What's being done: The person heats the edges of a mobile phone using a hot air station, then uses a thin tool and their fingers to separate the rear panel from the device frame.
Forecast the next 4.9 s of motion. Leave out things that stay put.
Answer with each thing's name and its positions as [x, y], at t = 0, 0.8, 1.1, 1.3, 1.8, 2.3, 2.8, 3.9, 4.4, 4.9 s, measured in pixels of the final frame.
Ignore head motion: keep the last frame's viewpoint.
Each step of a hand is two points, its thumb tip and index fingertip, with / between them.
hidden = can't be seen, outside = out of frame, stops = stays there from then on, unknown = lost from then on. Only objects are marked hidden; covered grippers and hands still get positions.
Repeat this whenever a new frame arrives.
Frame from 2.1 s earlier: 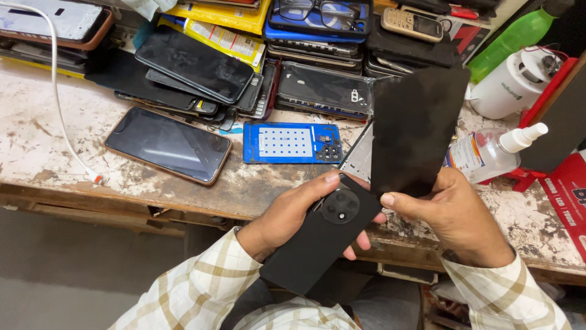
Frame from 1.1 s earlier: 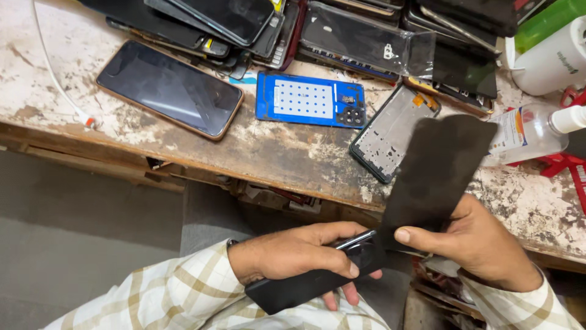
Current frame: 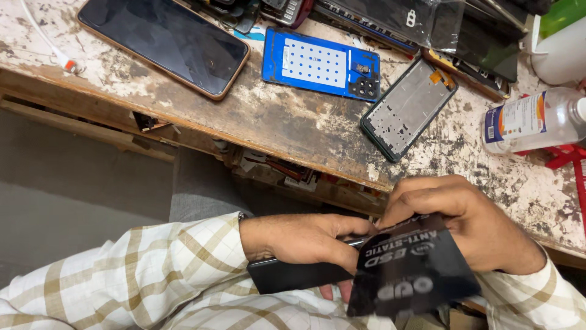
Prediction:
black smartphone with round camera module: [309, 273] [296, 277] [321, 272] [321, 268] [309, 204] [353, 117] [353, 122] [343, 124] [341, 120] [348, 119]
thin black plastic prying sheet: [412, 266] [347, 264] [359, 186] [384, 193] [472, 223] [483, 151] [495, 157] [493, 168] [495, 184] [492, 143]
left hand: [357, 266]/[383, 248] [360, 279]/[378, 273] [353, 280]/[370, 285] [332, 263]/[367, 259] [326, 211]/[332, 184] [376, 106]/[323, 4] [377, 109]/[344, 27] [362, 116]/[317, 31] [358, 113]/[314, 33] [365, 94]/[326, 22]
right hand: [403, 246]/[387, 226] [376, 238]/[369, 232] [387, 248]/[380, 237] [392, 248]/[386, 234] [373, 248]/[383, 238] [385, 179]/[392, 183] [384, 173]/[390, 175] [380, 172]/[383, 176] [381, 170]/[388, 164] [383, 170]/[383, 176]

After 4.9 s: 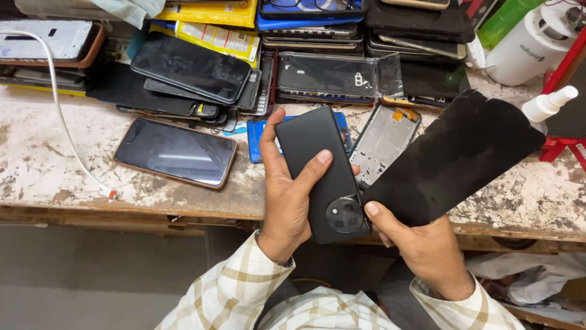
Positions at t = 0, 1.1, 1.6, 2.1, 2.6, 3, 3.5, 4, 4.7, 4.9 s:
black smartphone with round camera module: [322, 175] [328, 172] [331, 173] [316, 166] [314, 166] [312, 165] [309, 162] [307, 160] [334, 191] [329, 208]
thin black plastic prying sheet: [455, 160] [447, 168] [422, 161] [491, 205] [480, 211] [484, 211] [449, 193] [452, 194] [463, 161] [439, 148]
left hand: [327, 154]/[284, 108] [333, 148]/[293, 106] [341, 150]/[309, 101] [314, 143]/[276, 103] [312, 143]/[273, 103] [311, 143]/[270, 103] [307, 140]/[265, 107] [299, 138]/[257, 115] [308, 175]/[308, 150] [314, 185]/[320, 176]
right hand: [371, 206]/[373, 212] [378, 219]/[385, 222] [378, 224]/[379, 201] [387, 220]/[386, 222] [380, 227]/[379, 227] [380, 226]/[379, 227] [366, 221]/[365, 223] [359, 212]/[357, 215] [404, 212]/[407, 212] [405, 213]/[407, 216]

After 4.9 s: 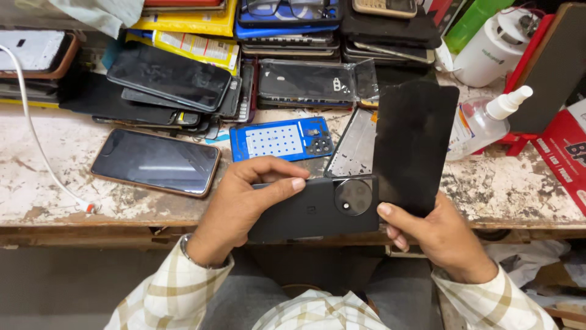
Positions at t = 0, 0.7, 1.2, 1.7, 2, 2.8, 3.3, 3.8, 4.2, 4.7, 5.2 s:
black smartphone with round camera module: [312, 209] [322, 213] [330, 246] [325, 220] [327, 226] [333, 231] [329, 235] [328, 239] [328, 244] [326, 248] [325, 251]
thin black plastic prying sheet: [413, 147] [470, 171] [425, 134] [402, 150] [398, 170] [407, 188] [417, 180] [415, 177] [414, 186] [403, 201] [401, 207]
left hand: [297, 188]/[303, 178] [294, 194]/[299, 182] [294, 204]/[359, 225] [289, 177]/[350, 190] [292, 182]/[350, 205] [304, 195]/[354, 219] [303, 204]/[349, 231] [305, 210]/[346, 241] [305, 213]/[343, 245] [310, 220]/[340, 251] [312, 224]/[342, 249]
right hand: [386, 210]/[388, 213] [397, 196]/[380, 229] [395, 180]/[387, 177] [363, 202]/[358, 206] [360, 220]/[352, 210] [394, 200]/[395, 183] [389, 203]/[386, 186] [393, 206]/[384, 193] [386, 206]/[379, 196] [383, 215]/[372, 210] [381, 217]/[366, 211]

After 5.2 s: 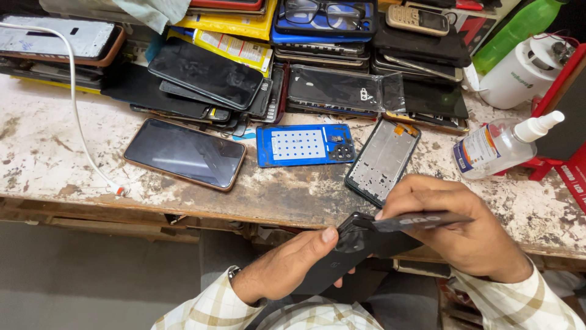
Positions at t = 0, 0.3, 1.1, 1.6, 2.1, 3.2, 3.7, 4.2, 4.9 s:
black smartphone with round camera module: [340, 257] [339, 259] [339, 260] [341, 265] [343, 274] [346, 292] [362, 168] [359, 168] [356, 163]
thin black plastic prying sheet: [421, 220] [411, 215] [396, 212] [403, 212] [425, 227] [409, 229] [426, 108] [458, 123] [426, 91]
left hand: [330, 228]/[355, 257] [333, 232]/[358, 261] [336, 230]/[352, 272] [341, 234]/[359, 271] [355, 237]/[355, 287] [355, 251]/[362, 308] [372, 141]/[374, 172] [374, 136]/[371, 177] [363, 128]/[362, 178]
right hand: [400, 228]/[386, 220] [394, 229]/[379, 219] [393, 224]/[381, 219] [398, 233]/[381, 216] [408, 233]/[396, 226] [399, 239]/[385, 239] [422, 132]/[411, 121] [441, 143]/[414, 116] [417, 111]/[405, 101]

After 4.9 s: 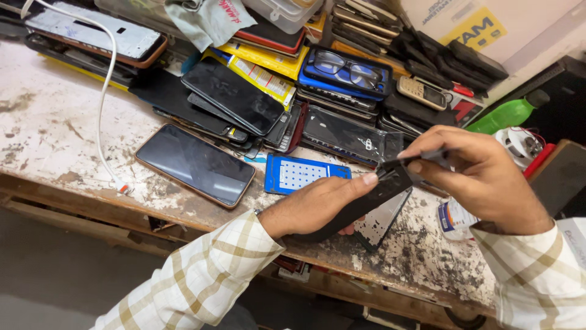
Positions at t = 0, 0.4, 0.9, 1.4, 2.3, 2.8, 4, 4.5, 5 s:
black smartphone with round camera module: [354, 207] [349, 206] [343, 192] [341, 191] [332, 190] [327, 195] [324, 184] [327, 184] [345, 185]
thin black plastic prying sheet: [426, 158] [417, 139] [446, 141] [428, 156] [405, 160] [392, 171] [380, 193] [392, 219] [450, 177]
left hand: [368, 178]/[356, 222] [356, 164]/[371, 206] [340, 144]/[377, 183] [335, 142]/[371, 184] [333, 151]/[353, 172] [340, 177]/[344, 179] [314, 150]/[329, 140] [304, 156]/[323, 142] [322, 170]/[319, 161]
right hand: [416, 173]/[407, 163] [408, 158]/[407, 138] [425, 150]/[433, 129] [409, 166]/[409, 153] [369, 189]/[367, 182] [360, 202]/[356, 193] [364, 236]/[357, 229] [349, 244]/[338, 241] [405, 213]/[401, 211]

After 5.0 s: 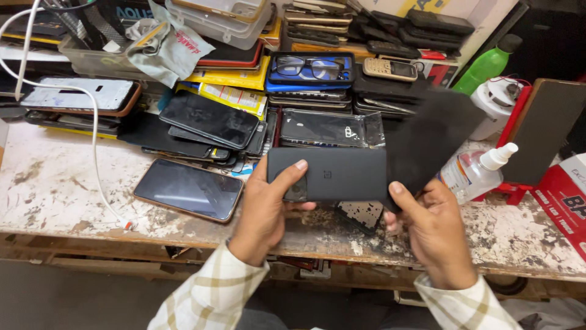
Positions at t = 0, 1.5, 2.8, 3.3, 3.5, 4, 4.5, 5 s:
black smartphone with round camera module: [328, 174] [338, 180] [341, 182] [342, 182] [341, 181] [346, 184] [345, 184] [345, 178]
thin black plastic prying sheet: [430, 142] [407, 205] [409, 217] [414, 236] [411, 233] [421, 225] [418, 211] [389, 229]
left hand: [301, 165]/[299, 157] [308, 185]/[305, 185] [304, 181]/[301, 175] [298, 183]/[301, 180] [298, 180]/[301, 177] [298, 182]/[302, 184] [298, 185]/[300, 184] [300, 173]/[302, 175]
right hand: [396, 187]/[392, 186] [354, 209]/[342, 214] [349, 218]/[333, 233] [345, 223]/[327, 240] [346, 223]/[329, 237] [362, 234]/[340, 236] [359, 220]/[350, 217] [339, 228]/[332, 233]

